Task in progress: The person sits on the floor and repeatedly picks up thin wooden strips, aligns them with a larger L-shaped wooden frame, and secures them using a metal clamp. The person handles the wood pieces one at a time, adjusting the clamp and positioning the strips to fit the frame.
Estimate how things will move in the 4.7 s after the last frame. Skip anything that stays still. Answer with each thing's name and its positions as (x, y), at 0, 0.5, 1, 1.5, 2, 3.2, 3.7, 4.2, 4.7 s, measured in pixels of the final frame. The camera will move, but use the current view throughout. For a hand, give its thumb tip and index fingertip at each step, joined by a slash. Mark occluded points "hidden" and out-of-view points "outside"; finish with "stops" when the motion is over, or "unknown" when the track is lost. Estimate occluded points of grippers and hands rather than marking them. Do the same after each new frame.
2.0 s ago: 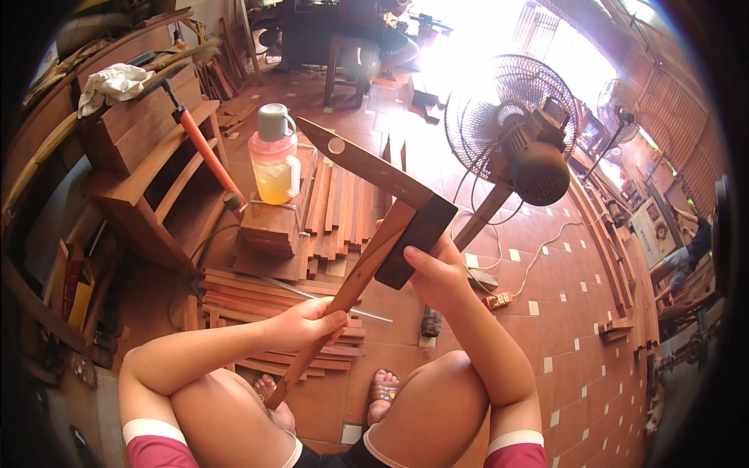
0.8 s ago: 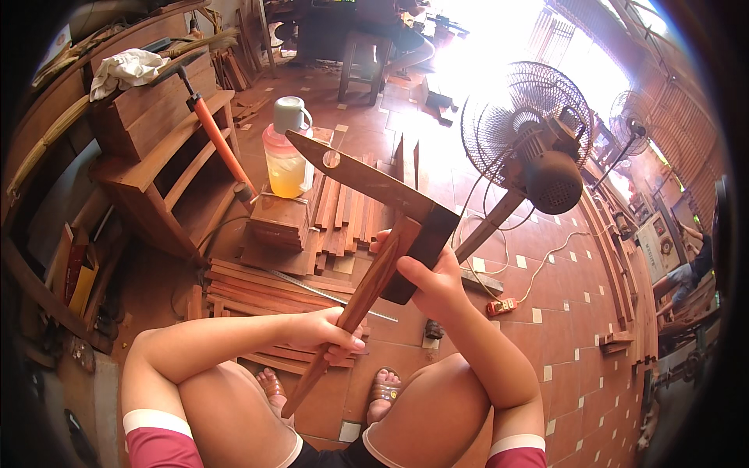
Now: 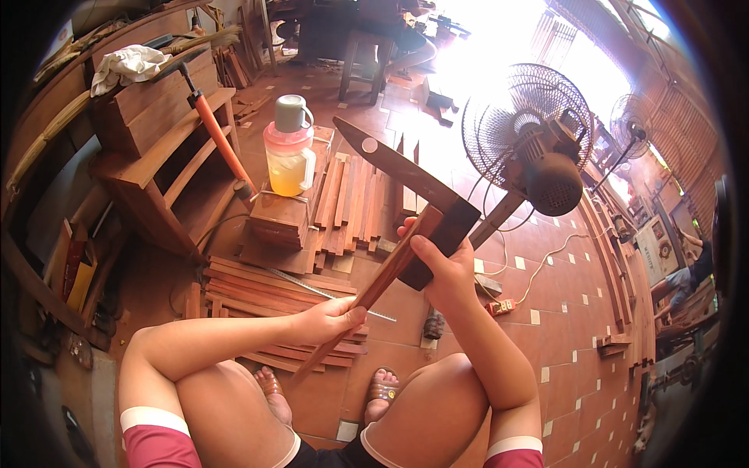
left hand: (364, 311)/(363, 324) (364, 309)/(359, 323) (361, 308)/(356, 324) (362, 309)/(356, 324) (358, 309)/(353, 323) (352, 303)/(354, 321) (342, 303)/(352, 332) (337, 302)/(361, 315) (345, 304)/(355, 333)

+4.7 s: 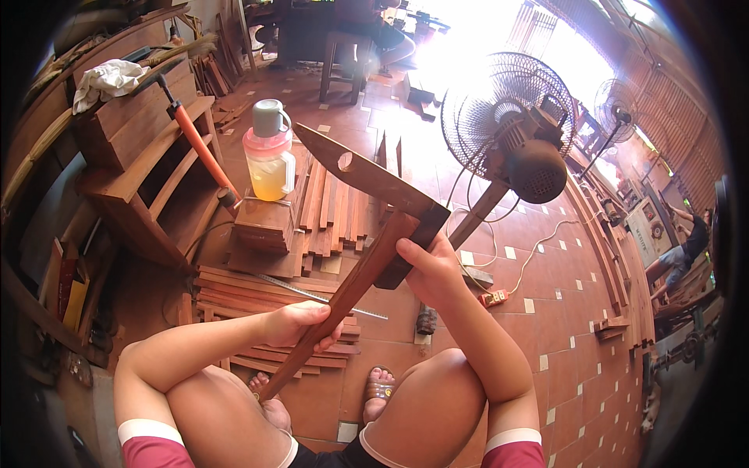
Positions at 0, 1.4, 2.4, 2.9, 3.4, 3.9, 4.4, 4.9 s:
metal try square with black handle: (399, 194) (389, 190) (380, 203) (371, 224) (367, 227) (367, 227) (369, 222) (365, 226)
thin reddish wooden strip: (343, 302) (337, 296) (291, 261) (275, 256) (274, 259) (263, 240) (274, 258) (275, 260)
left hand: (328, 304)/(341, 333) (336, 308)/(336, 322) (293, 269)/(279, 260) (283, 263)/(267, 254) (282, 266)/(269, 255) (271, 247)/(253, 240) (283, 267)/(270, 255) (284, 269)/(270, 257)

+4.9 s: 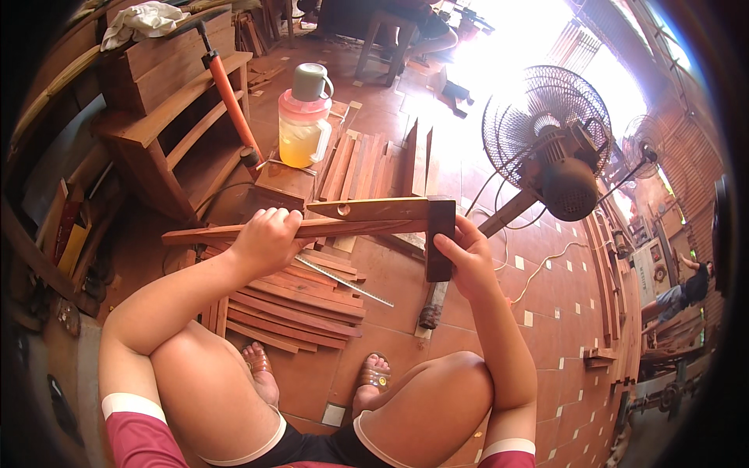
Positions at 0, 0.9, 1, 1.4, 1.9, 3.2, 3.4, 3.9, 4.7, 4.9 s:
metal try square with black handle: (400, 209) (405, 222) (405, 222) (403, 222) (401, 224) (402, 227) (401, 229) (404, 222) (455, 184) (459, 182)
thin reddish wooden strip: (297, 229) (297, 234) (297, 233) (298, 234) (297, 234) (298, 239) (297, 239) (298, 235) (352, 270) (352, 274)
left hand: (305, 240)/(293, 225) (306, 245)/(294, 230) (307, 246)/(294, 230) (311, 245)/(293, 228) (305, 244)/(293, 228) (307, 250)/(294, 233) (306, 252)/(293, 235) (309, 248)/(294, 232) (348, 284)/(335, 295) (350, 285)/(337, 299)
right hand: (438, 237)/(437, 212) (425, 242)/(427, 234) (425, 242)/(426, 235) (424, 244)/(423, 234) (422, 246)/(421, 231) (422, 249)/(421, 236) (422, 250)/(421, 238) (426, 242)/(424, 230) (501, 225)/(468, 211) (503, 228)/(472, 209)

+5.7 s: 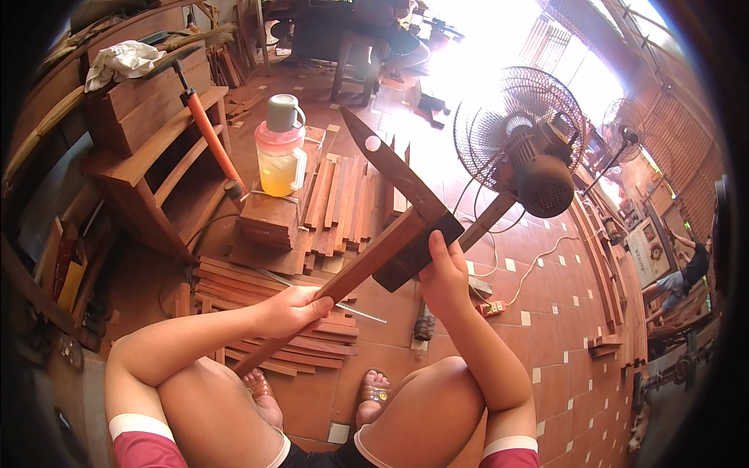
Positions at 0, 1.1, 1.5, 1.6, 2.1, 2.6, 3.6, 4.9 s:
metal try square with black handle: (415, 191) (411, 194) (421, 190) (421, 190) (419, 188) (436, 195) (413, 204) (417, 203)
thin reddish wooden strip: (329, 294) (315, 271) (319, 265) (319, 265) (318, 264) (333, 270) (330, 295) (327, 292)
left hand: (333, 300)/(324, 316) (316, 284)/(302, 276) (313, 279)/(302, 267) (313, 279)/(303, 268) (312, 278)/(300, 264) (324, 286)/(310, 272) (335, 316)/(328, 312) (336, 310)/(328, 304)
right hand: (437, 231)/(424, 215) (412, 242)/(408, 229) (419, 242)/(417, 227) (418, 243)/(415, 227) (416, 245)/(413, 226) (414, 243)/(424, 223) (402, 257)/(409, 232) (404, 252)/(412, 226)

